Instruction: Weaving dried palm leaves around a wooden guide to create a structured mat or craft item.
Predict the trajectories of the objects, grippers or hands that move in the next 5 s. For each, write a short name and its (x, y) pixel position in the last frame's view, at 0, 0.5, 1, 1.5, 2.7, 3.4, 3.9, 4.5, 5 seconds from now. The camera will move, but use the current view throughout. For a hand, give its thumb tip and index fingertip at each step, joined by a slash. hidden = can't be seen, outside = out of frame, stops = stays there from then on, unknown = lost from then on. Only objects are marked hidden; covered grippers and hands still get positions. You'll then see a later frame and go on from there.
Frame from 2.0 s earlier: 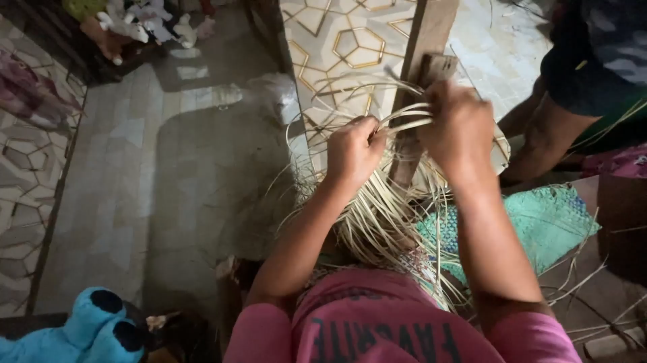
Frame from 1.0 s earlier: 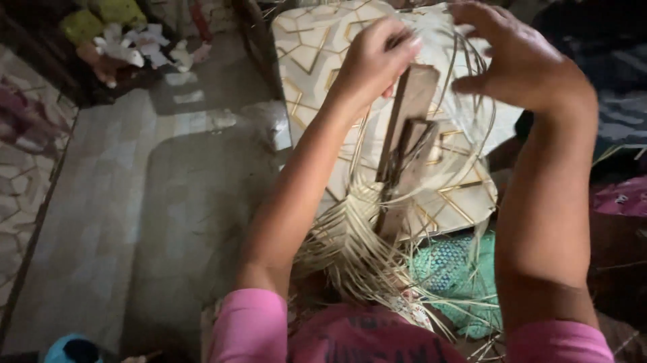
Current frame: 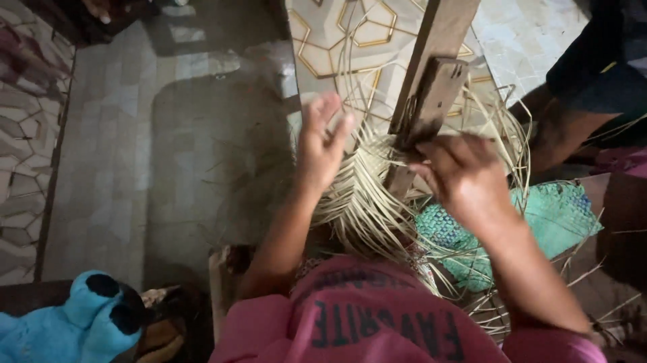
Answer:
woven dried palm leaf strips: (364, 190) (363, 201) (359, 201) (364, 201) (355, 201) (358, 197) (361, 202) (360, 199) (355, 200)
left hand: (353, 116)/(333, 91) (367, 148)/(366, 141) (349, 157)/(355, 154) (353, 157)/(359, 153) (314, 171)/(320, 167) (373, 145)/(370, 138) (362, 155)/(344, 143) (363, 133)/(355, 133) (373, 116)/(363, 126)
right hand: (410, 165)/(419, 147) (402, 157)/(386, 143) (386, 140)/(386, 136) (392, 140)/(387, 146) (376, 148)/(365, 149) (359, 102)/(352, 105) (370, 149)/(365, 146) (368, 146)/(366, 139) (366, 149)/(366, 140)

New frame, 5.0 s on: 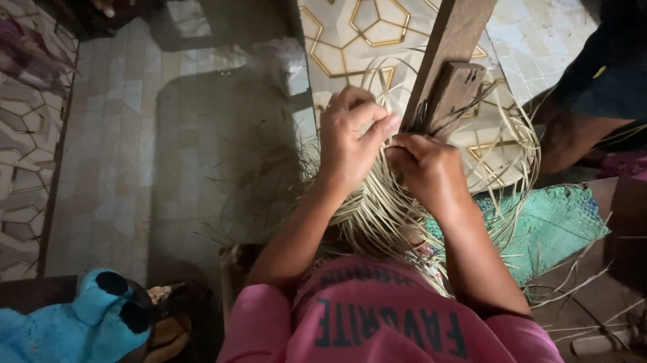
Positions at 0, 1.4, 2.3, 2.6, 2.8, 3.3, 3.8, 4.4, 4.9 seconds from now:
left hand: (399, 118)/(388, 128) (375, 139)/(377, 138) (378, 154)/(375, 157) (361, 157)/(372, 155) (162, 239)/(144, 245) (261, 162)/(259, 154) (396, 144)/(389, 150) (393, 147)/(391, 144) (394, 146)/(393, 141)
right hand: (387, 150)/(387, 141) (394, 149)/(389, 140) (398, 147)/(394, 142) (404, 142)/(400, 141) (405, 141)/(400, 143) (394, 139)/(396, 137) (412, 140)/(409, 134) (406, 136)/(406, 130) (406, 177)/(398, 167)

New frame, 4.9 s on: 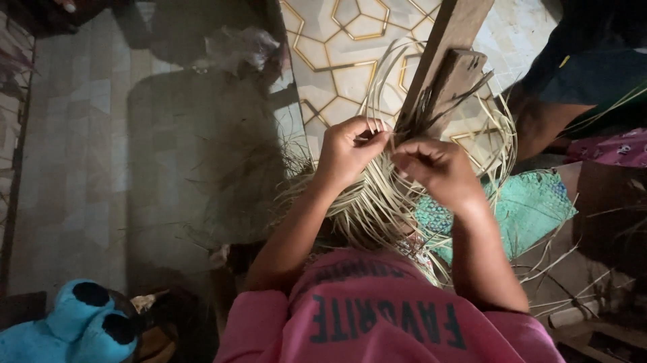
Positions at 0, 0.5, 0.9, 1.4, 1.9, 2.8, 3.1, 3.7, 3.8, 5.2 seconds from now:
woven dried palm leaf strips: (372, 196) (372, 194) (368, 183) (365, 188) (365, 190) (367, 194) (364, 192) (361, 199) stops
left hand: (384, 138)/(383, 133) (389, 133)/(385, 132) (396, 97)/(388, 100) unknown
right hand: (398, 167)/(390, 158) (417, 65)/(410, 54) (387, 133)/(383, 126) (389, 132)/(388, 128) (392, 135)/(387, 140) (393, 133)/(384, 131) (399, 133)/(388, 131) (401, 132)/(389, 129) (400, 134)/(389, 130) (431, 155)/(440, 151)

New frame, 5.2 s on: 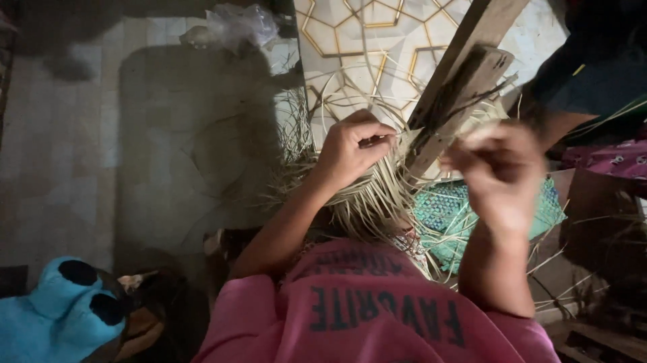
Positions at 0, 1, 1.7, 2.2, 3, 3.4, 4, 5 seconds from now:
left hand: (392, 143)/(396, 138) (394, 142)/(397, 134) (401, 134)/(400, 134) (394, 135)/(396, 131) (398, 138)/(398, 134) (395, 128)/(389, 129) (405, 130)/(399, 131) (399, 127)/(396, 129)
right hand: (454, 153)/(465, 150) (403, 135)/(404, 135) (403, 116)/(412, 121) (403, 165)/(405, 152) (407, 136)/(409, 137) (409, 119)/(434, 128) (405, 121)/(431, 127) (449, 149)/(460, 150)

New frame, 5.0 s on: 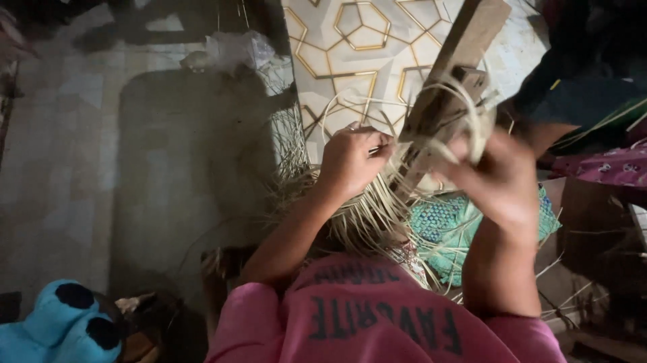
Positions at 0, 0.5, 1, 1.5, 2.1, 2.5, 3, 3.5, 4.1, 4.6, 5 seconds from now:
woven dried palm leaf strips: (368, 208) (366, 207) (369, 204) (364, 195) (356, 186) (356, 187) (367, 194) (361, 189) (366, 194) (373, 188) (370, 193)
left hand: (390, 143)/(387, 145) (399, 146)/(388, 138) (399, 133)/(386, 142) (390, 133)/(383, 141) (384, 120)/(370, 127) (376, 90)/(357, 58) (374, 152)/(373, 147) (340, 145)/(343, 143) (398, 133)/(388, 128) (407, 90)/(397, 104) (385, 145)/(377, 145)
right hand: (435, 162)/(446, 163) (407, 116)/(402, 119) outside (495, 90)/(485, 90) (392, 168)/(393, 145) (404, 142)/(401, 122) (393, 143)/(388, 143) (390, 142)/(387, 139) (400, 146)/(394, 134) (400, 139)/(392, 134) (393, 145)/(393, 134)

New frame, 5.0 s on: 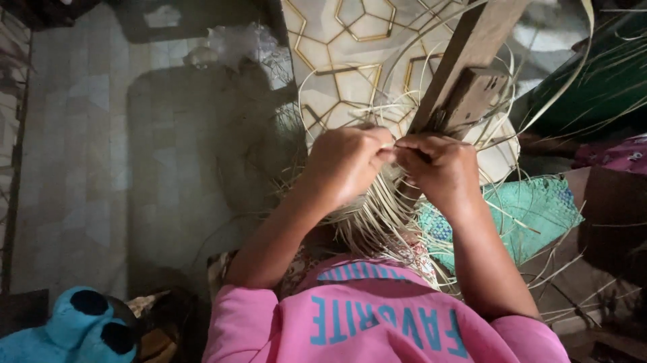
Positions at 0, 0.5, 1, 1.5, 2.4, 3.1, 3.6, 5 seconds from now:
woven dried palm leaf strips: (374, 206) (374, 207) (373, 207) (374, 207) (368, 207) (362, 198) (371, 202) (371, 212)
left hand: (389, 156)/(380, 156) (391, 152)/(381, 149) (382, 146)/(380, 141) (377, 153)/(383, 140) (380, 155)/(381, 156) (294, 170)/(289, 171) (386, 146)/(383, 149) (396, 157)/(387, 159)
right hand: (399, 153)/(399, 141) (402, 154)/(401, 141) (401, 154)/(396, 142) (400, 153)/(396, 145) (393, 153)/(391, 147) (389, 149)/(388, 142) (416, 140)/(398, 133) (406, 155)/(403, 149)

